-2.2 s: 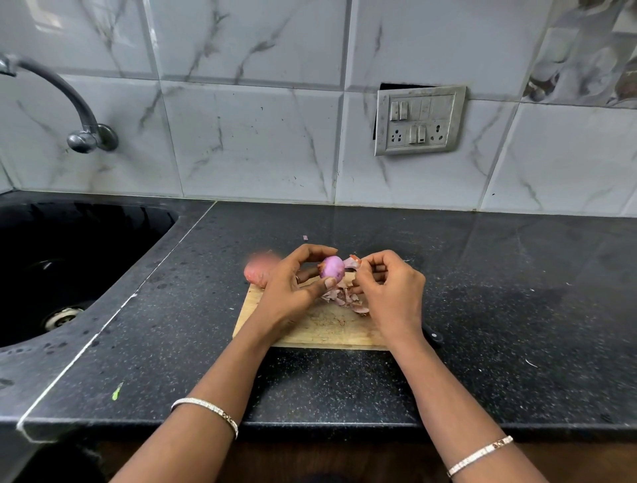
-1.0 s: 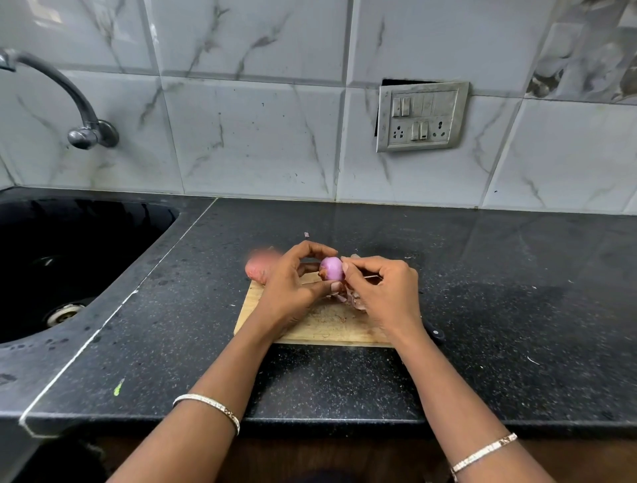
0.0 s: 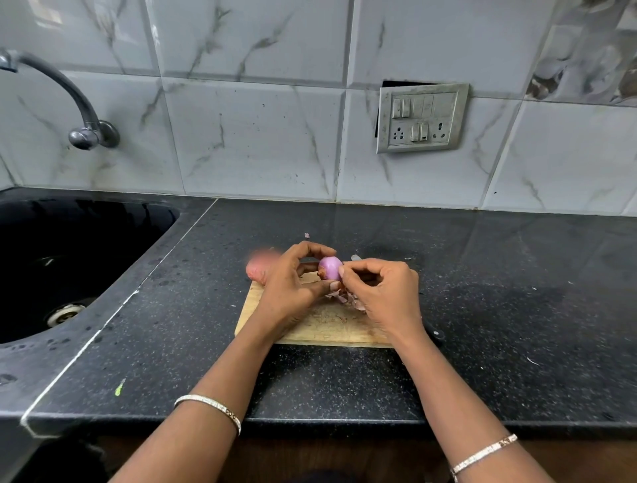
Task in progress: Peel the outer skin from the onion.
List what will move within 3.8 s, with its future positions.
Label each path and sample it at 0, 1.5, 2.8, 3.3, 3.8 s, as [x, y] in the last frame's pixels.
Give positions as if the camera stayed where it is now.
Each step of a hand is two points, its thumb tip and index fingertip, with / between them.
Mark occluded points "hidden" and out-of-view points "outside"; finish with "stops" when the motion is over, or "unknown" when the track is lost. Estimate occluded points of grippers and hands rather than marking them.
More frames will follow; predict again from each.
left hand: [338, 286]/[330, 255] [331, 269]/[337, 251] [327, 261]/[341, 260] [336, 266]/[342, 261] [334, 265]/[333, 247]
right hand: [343, 269]/[340, 265] [345, 270]/[349, 247] [340, 272]/[344, 252] [346, 270]/[347, 266] [387, 297]/[398, 287]

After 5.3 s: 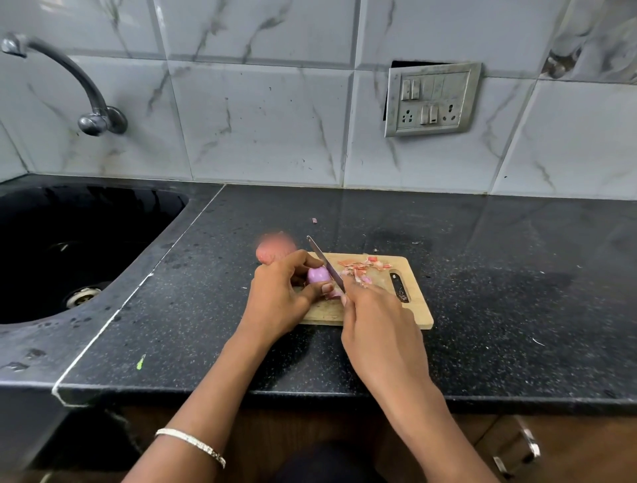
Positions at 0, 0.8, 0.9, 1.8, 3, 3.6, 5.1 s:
small peeled purple onion: [320, 276] [320, 274] [320, 273] [316, 273] [314, 264] [313, 268] [317, 275]
black-handled kitchen knife: [339, 285] [342, 285] [343, 283] [353, 300] [402, 284] [402, 284] [356, 296]
left hand: [329, 287]/[321, 268] [332, 283]/[325, 263] [334, 281]/[326, 263] [323, 284]/[313, 265] [308, 244]/[315, 266] [312, 249]/[310, 265] [329, 286]/[323, 263]
right hand: [348, 291]/[343, 266] [351, 291]/[341, 283] [350, 290]/[340, 285] [361, 302]/[356, 274] [314, 268]/[322, 251] [320, 269]/[322, 254] [354, 293]/[358, 273]

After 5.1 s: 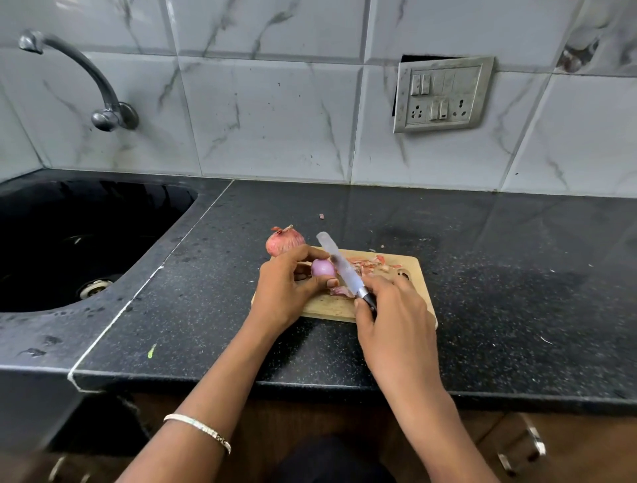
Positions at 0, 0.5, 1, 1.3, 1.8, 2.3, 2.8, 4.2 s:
small peeled purple onion: [323, 270] [323, 270] [324, 270] [324, 269] [319, 269] [313, 265] [312, 273] [264, 267]
black-handled kitchen knife: [362, 291] [358, 297] [355, 293] [351, 296] [358, 307] [375, 277] [409, 276] [404, 283]
left hand: [335, 281]/[330, 258] [337, 281]/[330, 256] [336, 281]/[329, 256] [337, 277]/[329, 255] [329, 283]/[319, 260] [321, 278]/[313, 249] [330, 284]/[322, 259] [283, 276]/[264, 253]
right hand: [360, 288]/[365, 268] [359, 289]/[357, 278] [360, 288]/[358, 284] [355, 296]/[350, 284] [366, 302]/[361, 290] [375, 278]/[376, 263] [422, 285]/[416, 279] [287, 254]/[304, 214]

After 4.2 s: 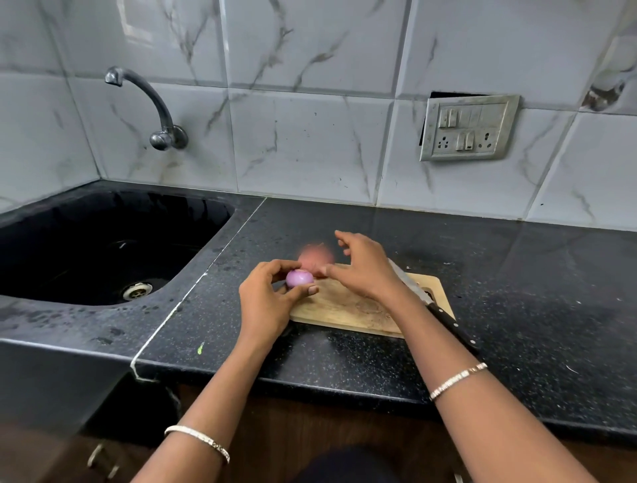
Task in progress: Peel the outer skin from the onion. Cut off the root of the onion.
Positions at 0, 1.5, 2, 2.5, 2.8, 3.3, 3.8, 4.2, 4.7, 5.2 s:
small peeled purple onion: [300, 280] [320, 267] stops
large unpeeled red onion: [316, 259] [373, 279] [369, 285] [365, 284] [368, 283] stops
black-handled kitchen knife: [426, 302] [426, 302] [426, 302] [432, 301] [442, 295] [406, 309] [398, 297] [396, 294] stops
left hand: [317, 289]/[301, 267] [343, 299]/[337, 256] [383, 305]/[364, 269] [376, 299]/[364, 267] [380, 299]/[368, 262] [380, 297]/[373, 262] stops
right hand: [321, 269]/[337, 233] [352, 288]/[378, 272] [383, 274]/[389, 276] [442, 313]/[442, 299] [447, 307]/[446, 284] [411, 317]/[410, 288] [400, 301]/[399, 276] [401, 295]/[396, 275] [399, 292]/[396, 272] [399, 294]/[392, 284]

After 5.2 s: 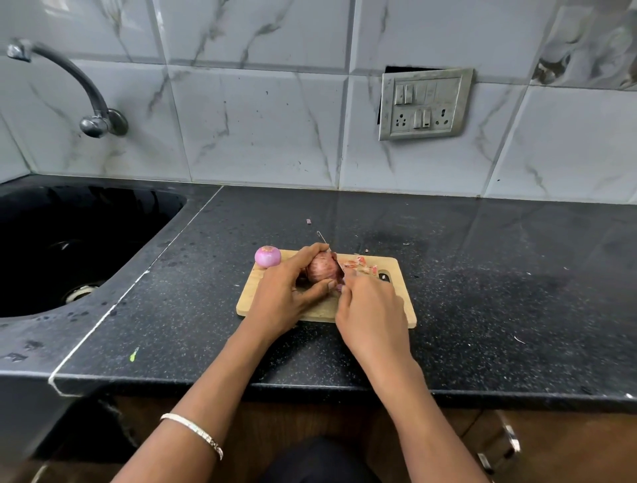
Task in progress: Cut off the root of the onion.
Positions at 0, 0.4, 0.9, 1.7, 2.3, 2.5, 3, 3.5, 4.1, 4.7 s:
large unpeeled red onion: [321, 268] [315, 271] [309, 282] [311, 269] [309, 275] [305, 277] [298, 275] [308, 255] [299, 264] [294, 264]
black-handled kitchen knife: [345, 280] [367, 281] [354, 257] [343, 259] [356, 265] [357, 297] [348, 296] [336, 246] [323, 270] [319, 299]
left hand: [332, 282]/[328, 248] [332, 285]/[318, 251] [329, 292]/[313, 262] [324, 267]/[300, 257] [323, 280]/[312, 253] [316, 282]/[308, 257] [316, 287]/[300, 254] [290, 216]/[319, 237] [295, 232]/[314, 243] [290, 238]/[302, 251]
right hand: [350, 279]/[345, 269] [369, 285]/[362, 276] [341, 274]/[352, 286] [327, 266]/[326, 276] [361, 263]/[348, 275] [361, 298]/[351, 291] [349, 291]/[340, 288] [334, 244]/[324, 211] [325, 266]/[316, 239] [315, 278]/[314, 248]

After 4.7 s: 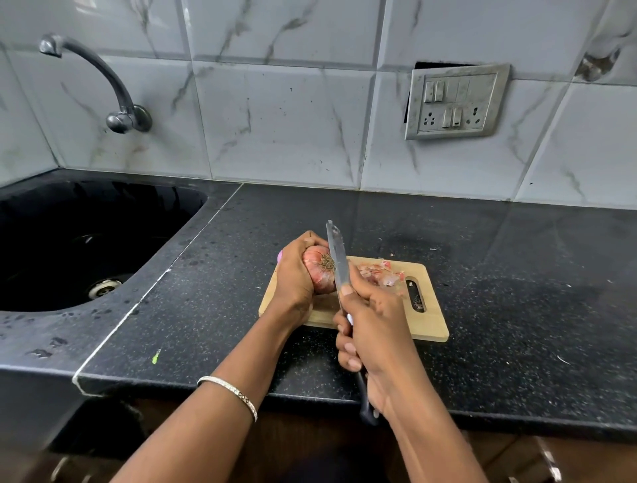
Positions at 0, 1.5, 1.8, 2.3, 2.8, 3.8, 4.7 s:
black-handled kitchen knife: [348, 309] [359, 279] [346, 283] [340, 281] [358, 273] [344, 284] [367, 277]
left hand: [316, 241]/[330, 256] [315, 242]/[332, 258] [316, 242]/[328, 262] [315, 242]/[326, 261] [319, 245]/[334, 261] [307, 239]/[325, 251] [312, 242]/[318, 249]
right hand: [343, 285]/[342, 253] [358, 272]/[356, 235] [345, 279]/[347, 233] [343, 281]/[345, 233] [365, 275]/[364, 220] [346, 303]/[350, 283] [381, 277]/[376, 266]

